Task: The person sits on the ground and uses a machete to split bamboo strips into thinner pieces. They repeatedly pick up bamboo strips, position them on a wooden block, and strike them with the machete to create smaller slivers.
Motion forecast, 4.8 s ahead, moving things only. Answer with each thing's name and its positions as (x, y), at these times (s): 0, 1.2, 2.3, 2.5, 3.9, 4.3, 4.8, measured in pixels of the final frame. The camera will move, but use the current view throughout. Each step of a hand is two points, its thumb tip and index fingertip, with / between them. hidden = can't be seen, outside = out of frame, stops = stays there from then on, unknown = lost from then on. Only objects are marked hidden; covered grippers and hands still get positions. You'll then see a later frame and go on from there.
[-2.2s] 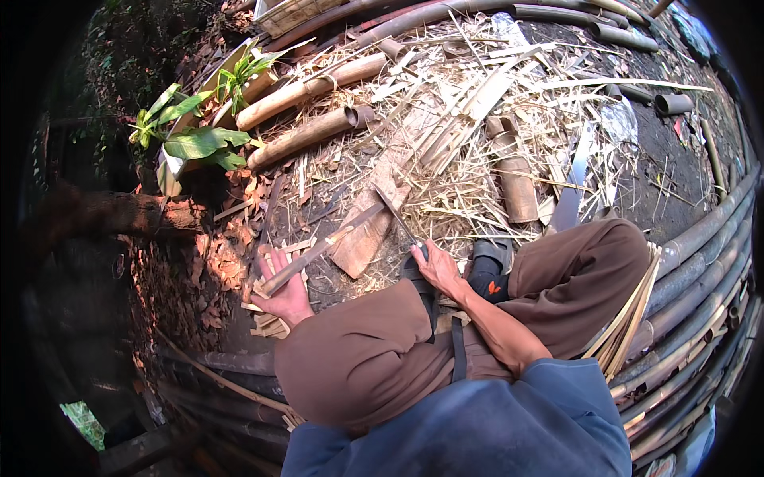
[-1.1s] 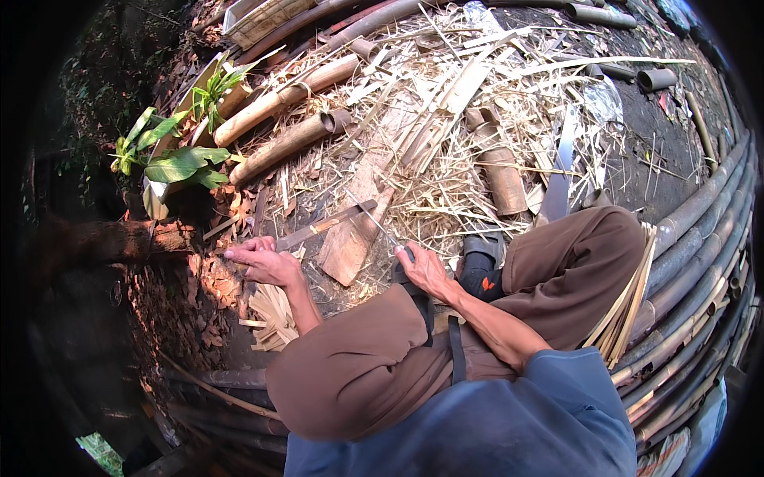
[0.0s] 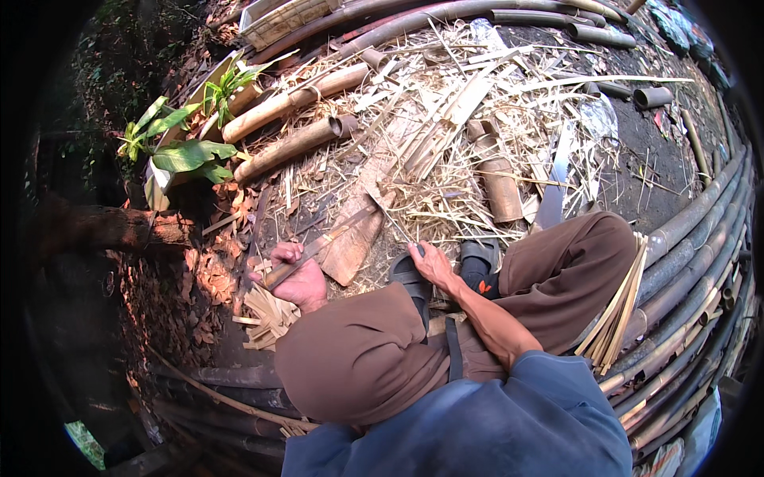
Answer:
machete with black handle: (395, 223) (363, 160) (341, 172) (338, 172) (334, 197) (342, 183) (383, 146)
flat bamboo strip: (316, 246) (308, 189) (351, 189) (352, 191) (326, 199) (338, 183) (369, 155)
left hand: (251, 278)/(280, 247) (285, 173)/(299, 169) (337, 189)/(358, 193) (336, 187)/(358, 192) (333, 105)/(329, 91) (307, 92)/(316, 96) (381, 111)/(363, 109)
right hand: (410, 246)/(419, 251) (405, 215)/(405, 196) (396, 225)/(386, 211) (393, 226)/(383, 209) (364, 224)/(357, 207) (367, 206)/(362, 192) (403, 179)/(412, 178)

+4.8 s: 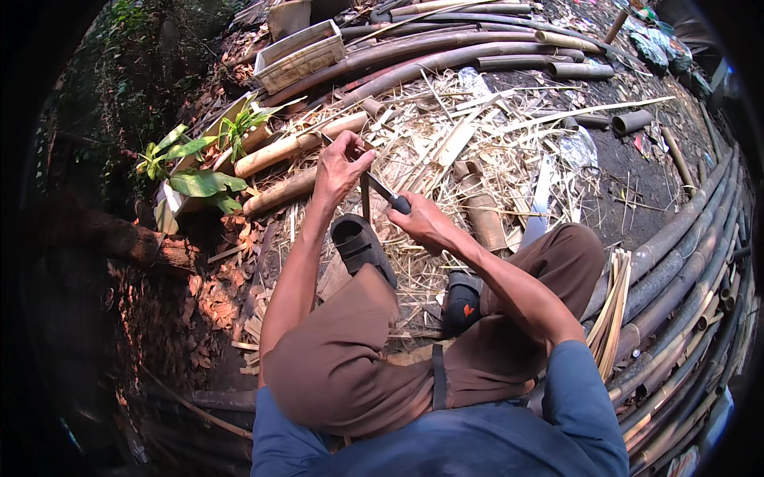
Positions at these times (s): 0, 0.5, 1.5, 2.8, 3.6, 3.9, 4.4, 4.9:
machete with black handle: (376, 185) (384, 185) (369, 210) (372, 232) (375, 249) (359, 255) (362, 248) (371, 253)
flat bamboo strip: (364, 191) (371, 181) (356, 185) (361, 198) (345, 222) (320, 217) (301, 246) (287, 258)
pale thin bamboo strip: hidden (380, 160) hidden (371, 187) (346, 198) (336, 212) (397, 182) (397, 182)
left hand: (375, 153)/(360, 151) (377, 140)/(367, 139) (363, 145)/(353, 149) (378, 157)/(368, 156) (357, 166)/(349, 168) (319, 167)/(316, 177) (233, 244)/(256, 234) unknown
right hand: (393, 213)/(401, 213) (395, 217)/(402, 218) (379, 229)/(392, 232) (388, 263)/(388, 250) (398, 258)/(396, 255) (391, 284)/(392, 279) (382, 269)/(393, 276) (388, 278)/(395, 285)

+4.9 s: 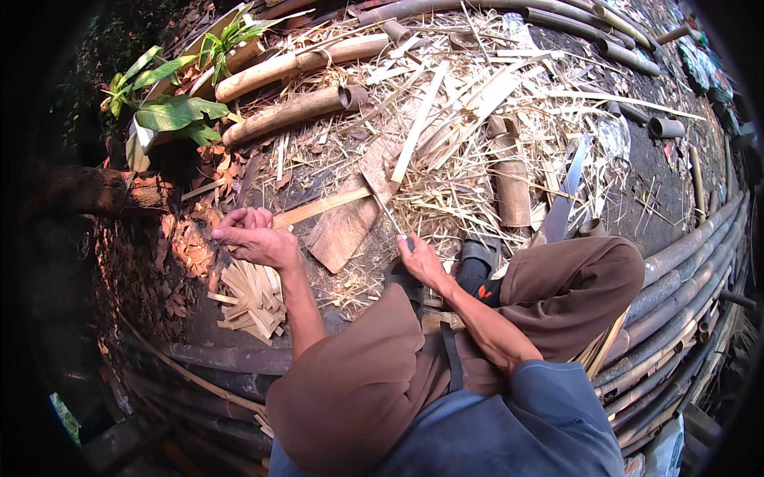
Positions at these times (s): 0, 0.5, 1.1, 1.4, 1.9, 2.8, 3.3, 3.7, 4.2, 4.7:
machete with black handle: (387, 212) (374, 216) (368, 217) (377, 218) (377, 218) (339, 237) (370, 222) (361, 230) (374, 216) (363, 223)
flat bamboo strip: (279, 221) (257, 247) (254, 295) (261, 288) (235, 217) (271, 254) (285, 252) (281, 254) (271, 245) (310, 236)
pale thin bamboo strip: (419, 123) (419, 123) (419, 123) (431, 113) (294, 217) (285, 228) (305, 226) (302, 227) (304, 211) (303, 217)
right hand: (397, 236)/(403, 243) (402, 237)/(407, 240) (409, 222)/(418, 215) (405, 162)/(404, 169) (383, 261)/(391, 258) (372, 269)/(380, 258) (389, 252)/(401, 248) (389, 261)/(401, 257) (366, 213)/(370, 182) (381, 247)/(372, 224)

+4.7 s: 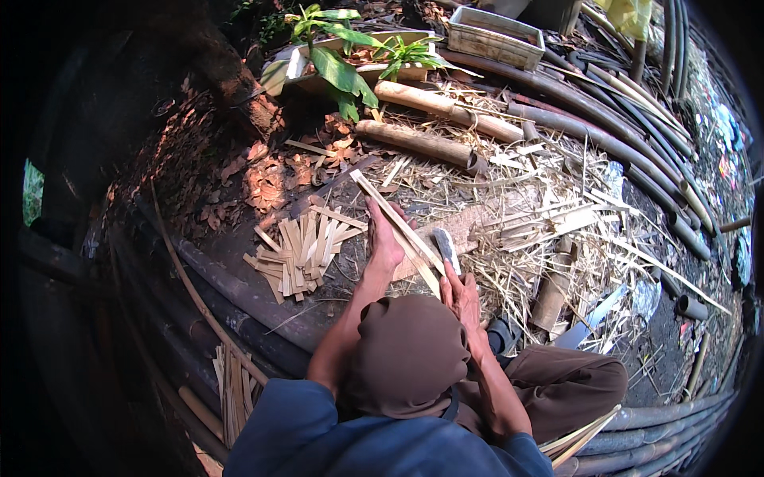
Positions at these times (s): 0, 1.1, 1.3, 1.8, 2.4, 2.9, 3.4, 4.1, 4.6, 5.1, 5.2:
machete with black handle: (448, 254) (455, 242) (454, 249) (457, 262) (449, 275) (450, 288) (452, 291) (517, 262) (498, 240) (482, 252) (509, 273)
flat bamboo strip: (400, 238) (235, 345) (230, 393) hidden hidden hidden hidden hidden hidden hidden hidden
pale thin bamboo strip: (401, 223) (227, 343) (228, 395) hidden hidden hidden hidden hidden hidden hidden hidden
half-round bamboo section: (552, 227) (552, 227) (552, 227) (552, 227) (554, 227) (549, 225) (496, 213) (435, 172) (442, 189) (442, 191) (456, 192)
left hand: (364, 199)/(394, 210) (246, 346)/(235, 338) (235, 394)/(223, 389) (239, 362)/(225, 355) (507, 259)/(513, 246) (502, 234)/(506, 239) (480, 247)/(474, 249) (444, 177)/(439, 162) (426, 137)/(420, 122) (422, 130)/(436, 126) (441, 130)/(457, 132)
right hand: (444, 280)/(448, 261) (476, 251)/(483, 235) (475, 284)/(485, 267) (460, 306)/(481, 283) (438, 313)/(446, 306) (442, 302)/(442, 302) (447, 303)/(447, 305) (493, 302)/(507, 294) (470, 309)/(483, 289) (479, 310)/(488, 298) (489, 317)/(496, 303)

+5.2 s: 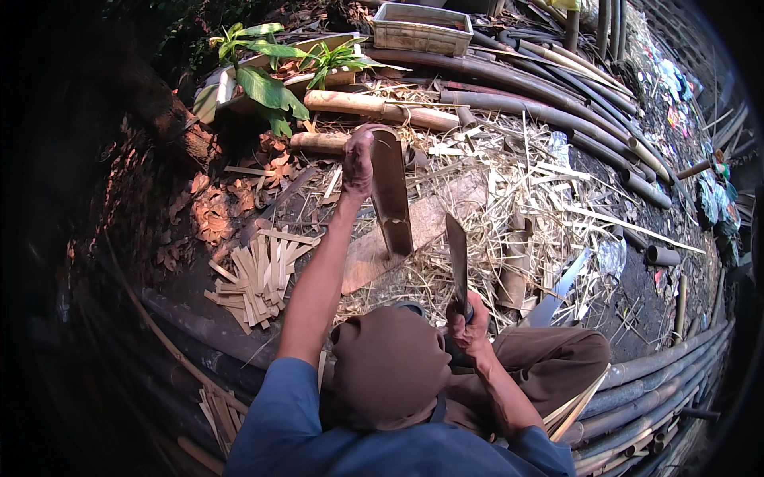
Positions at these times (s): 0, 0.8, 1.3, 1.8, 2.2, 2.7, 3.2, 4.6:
machete with black handle: (458, 265) (441, 261) (460, 239) (447, 170) (441, 172) (421, 179) (442, 185) (453, 241)
half-round bamboo section: (390, 194) (378, 195) (400, 174) (416, 198) (420, 201) (407, 196) (428, 191) (359, 206)
left hand: (366, 134)/(383, 133) (371, 159)/(340, 131) (410, 162)/(406, 154) (427, 201)/(424, 191) (431, 211)/(429, 199) (402, 236)/(397, 207) (413, 211)/(397, 175) (359, 167)/(354, 161)
right hand: (449, 311)/(453, 296) (450, 304)/(451, 313) (462, 290)/(457, 301) (462, 244)/(458, 233) (458, 241)/(459, 231) (441, 238)/(444, 234) (450, 230)/(455, 229) (451, 285)/(453, 289)

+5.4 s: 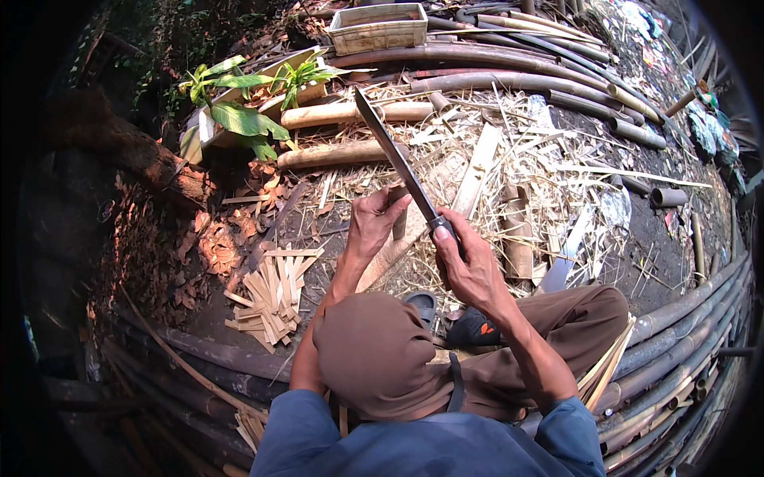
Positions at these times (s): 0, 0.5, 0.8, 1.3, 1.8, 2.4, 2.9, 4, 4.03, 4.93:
machete with black handle: (403, 171) (403, 177) (400, 171) (407, 205) (429, 201) (414, 230) (358, 228) (381, 216) (391, 219) (419, 239)
half-round bamboo section: (398, 209) (399, 209) (395, 212) (392, 192) (407, 202) (356, 212) (370, 217) (380, 207) (380, 209) (369, 199)
left hand: (405, 202)/(406, 194) (406, 205)/(410, 194) (344, 155)/(323, 123) (382, 117)/(394, 120) (415, 156)/(409, 156) (286, 188)/(309, 192) (293, 198)/(315, 216) (317, 181)/(327, 193) (316, 181)/(325, 193) (310, 169)/(320, 176)
right hand: (439, 231)/(437, 218) (441, 238)/(444, 221) (441, 230)/(443, 216) (420, 229)/(423, 226) (460, 221)/(468, 217) (425, 268)/(437, 263) (385, 269)/(393, 268) (396, 255)/(398, 259) (397, 254)/(399, 258) (428, 263)/(430, 274)

